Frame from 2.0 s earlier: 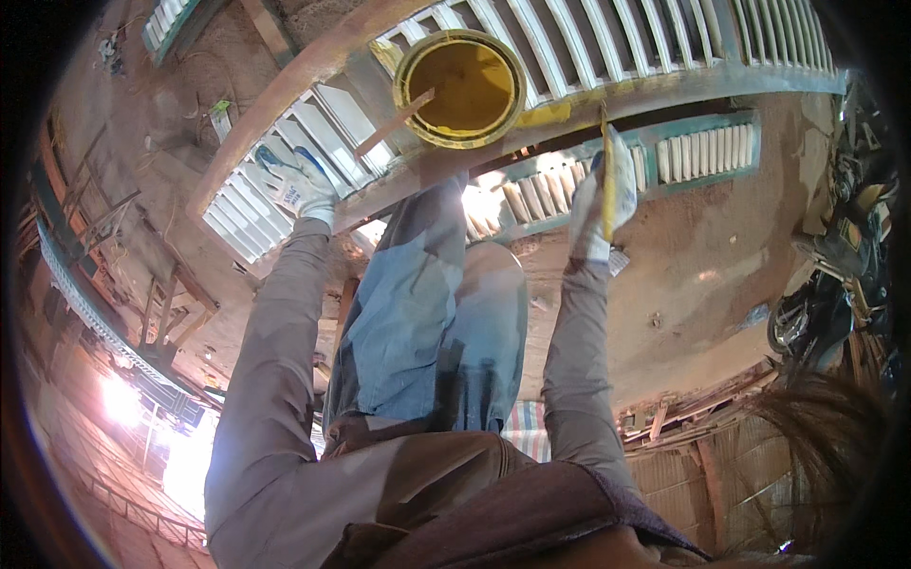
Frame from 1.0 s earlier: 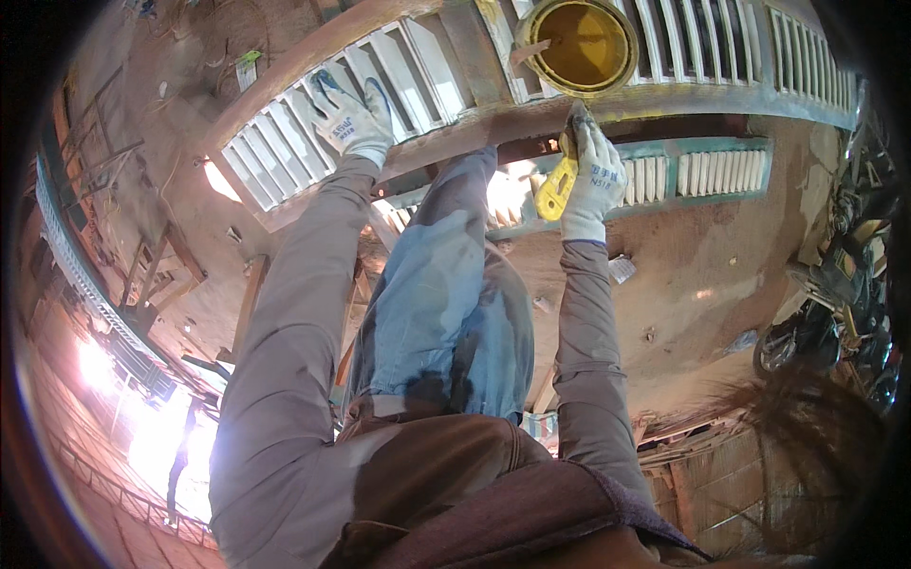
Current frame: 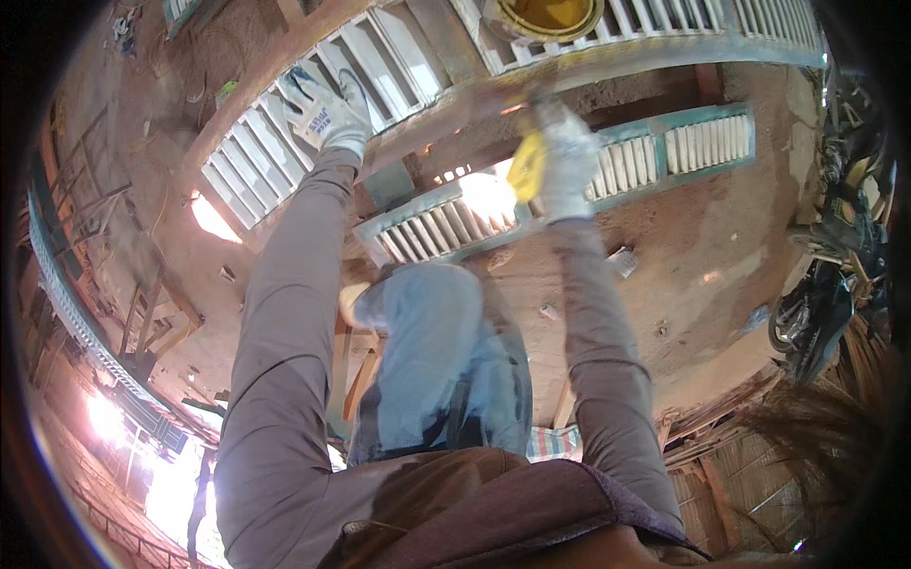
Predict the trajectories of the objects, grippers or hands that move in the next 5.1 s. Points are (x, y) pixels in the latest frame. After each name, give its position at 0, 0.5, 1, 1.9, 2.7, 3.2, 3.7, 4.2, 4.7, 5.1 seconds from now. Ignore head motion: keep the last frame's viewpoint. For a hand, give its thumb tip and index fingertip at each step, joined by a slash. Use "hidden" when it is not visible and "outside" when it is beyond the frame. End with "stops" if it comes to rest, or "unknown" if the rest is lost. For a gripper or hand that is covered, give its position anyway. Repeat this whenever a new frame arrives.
yellow-handled putty knife: (534, 142) (684, 126) (549, 148) (540, 141) (492, 150) (522, 148) (483, 149) (469, 205) (462, 228) (478, 162)
left hand: (349, 75)/(292, 73) (346, 75)/(292, 68) (347, 77)/(291, 75) (355, 69)/(296, 65) (357, 71)/(300, 66) (363, 69)/(305, 63) (355, 66)/(294, 63) (239, 111)/(208, 107) (248, 117)/(220, 108) (252, 113)/(224, 103)
right hand: (543, 128)/(540, 110) (661, 105)/(651, 111) (536, 136)/(548, 123) (528, 125)/(539, 104) (502, 138)/(495, 114) (512, 127)/(516, 110) (490, 136)/(480, 113) (466, 176)/(450, 160) (468, 198)/(456, 178) (485, 146)/(474, 119)

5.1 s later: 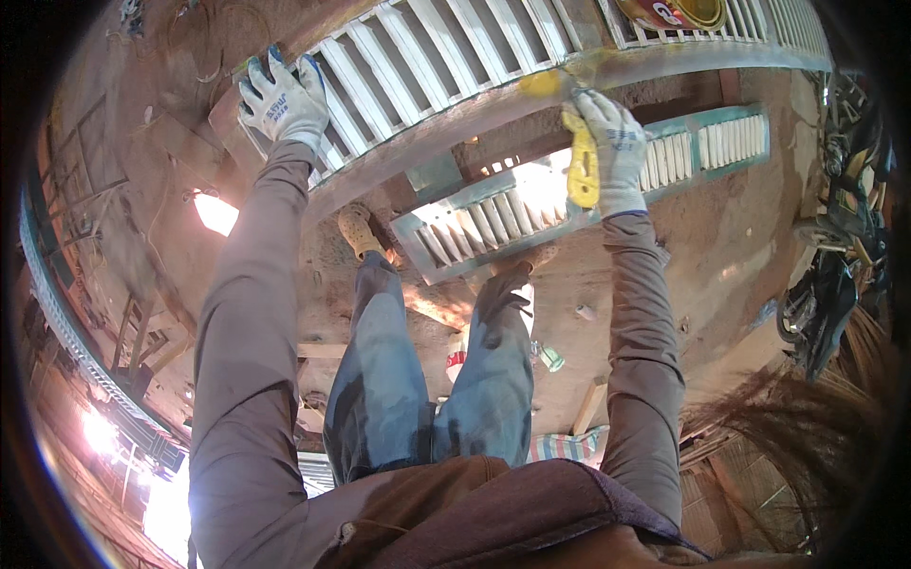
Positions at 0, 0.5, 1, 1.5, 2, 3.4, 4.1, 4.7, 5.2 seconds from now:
yellow-handled putty knife: (581, 137) (570, 166) (561, 153) (637, 117) (510, 209) (539, 194) (468, 234) (518, 221) (486, 189)
right hand: (587, 121)/(580, 92) (563, 151)/(555, 125) (553, 129)/(546, 109) (632, 109)/(635, 91) (511, 188)/(503, 161) (532, 163)/(520, 137) (471, 208)/(454, 187) (522, 192)/(509, 168) (495, 178)/(484, 145)

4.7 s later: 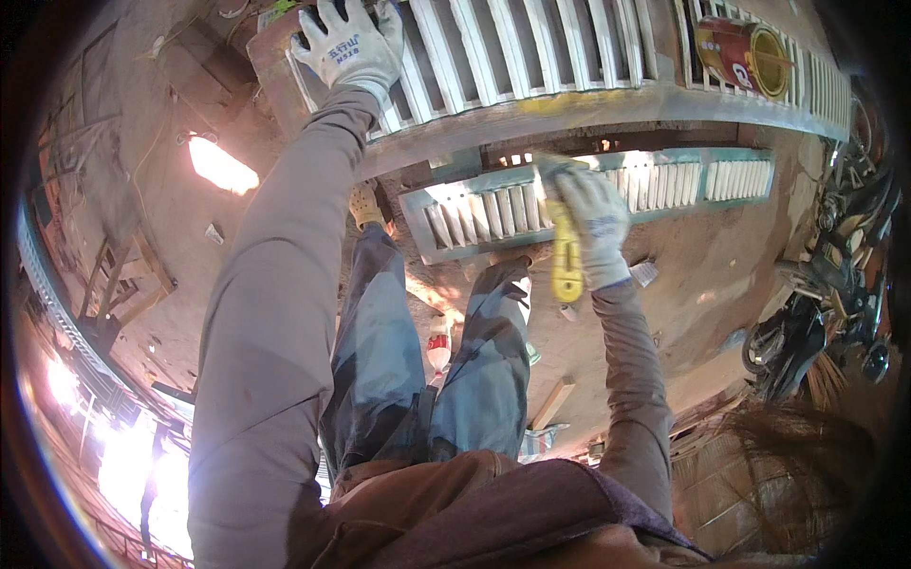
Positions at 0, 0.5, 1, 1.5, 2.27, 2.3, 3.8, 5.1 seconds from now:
yellow-handled putty knife: (561, 222) (540, 185) (552, 190) (483, 207) (601, 180) (576, 174) (433, 242) (454, 282)
open can of yellow filler: (743, 57) (743, 57) (743, 57) (743, 57) (743, 57) (743, 57) (743, 57) (463, 8)
left hand: (383, 8)/outside (387, 11)/outside (386, 7)/outside (398, 6)/outside (391, 9)/outside (393, 6)/outside (386, 11)/outside (407, 2)/outside
right hand: (569, 195)/(565, 170) (549, 175)/(549, 142) (552, 166)/(545, 140) (505, 186)/(498, 157) (589, 161)/(597, 135) (588, 155)/(595, 129) (425, 236)/(449, 208) (437, 265)/(453, 264)

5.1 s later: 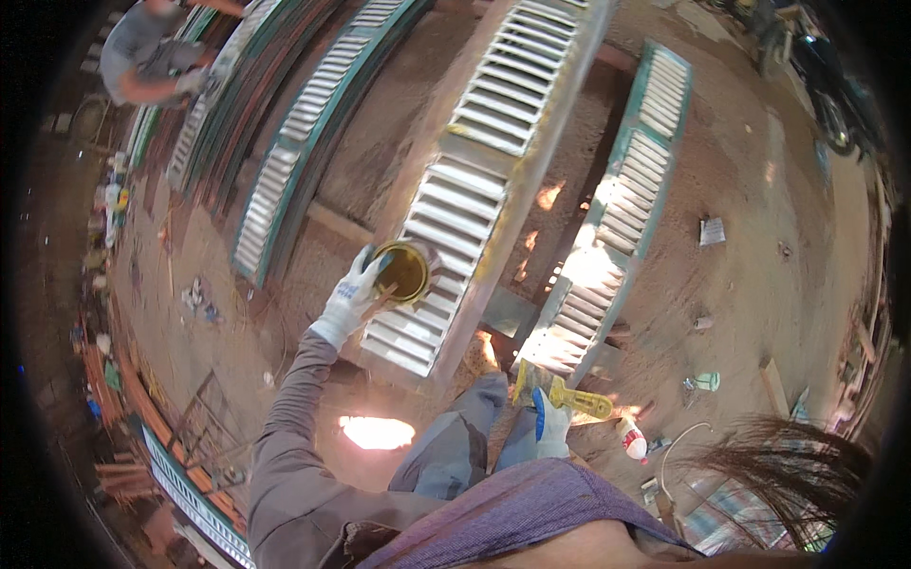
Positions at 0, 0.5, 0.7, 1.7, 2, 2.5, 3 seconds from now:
yellow-handled putty knife: (558, 393) (563, 389) (551, 380) (454, 316) (487, 327) (516, 310) (533, 296)
wooden stir stick: hidden hidden hidden (336, 335) (365, 310) (366, 300) (373, 292)
left hand: (384, 289)/(387, 266) (408, 277)/(408, 270) (404, 264)/(407, 249) (382, 313)/(389, 307) (397, 303)/(400, 298) (381, 329)/(353, 311) (363, 314)/(348, 309)
right hand: (536, 392)/(551, 383) (543, 387)/(548, 381) (529, 376)/(533, 369) (427, 320)/(435, 306) (459, 344)/(462, 332) (520, 300)/(509, 279) (530, 284)/(521, 267)

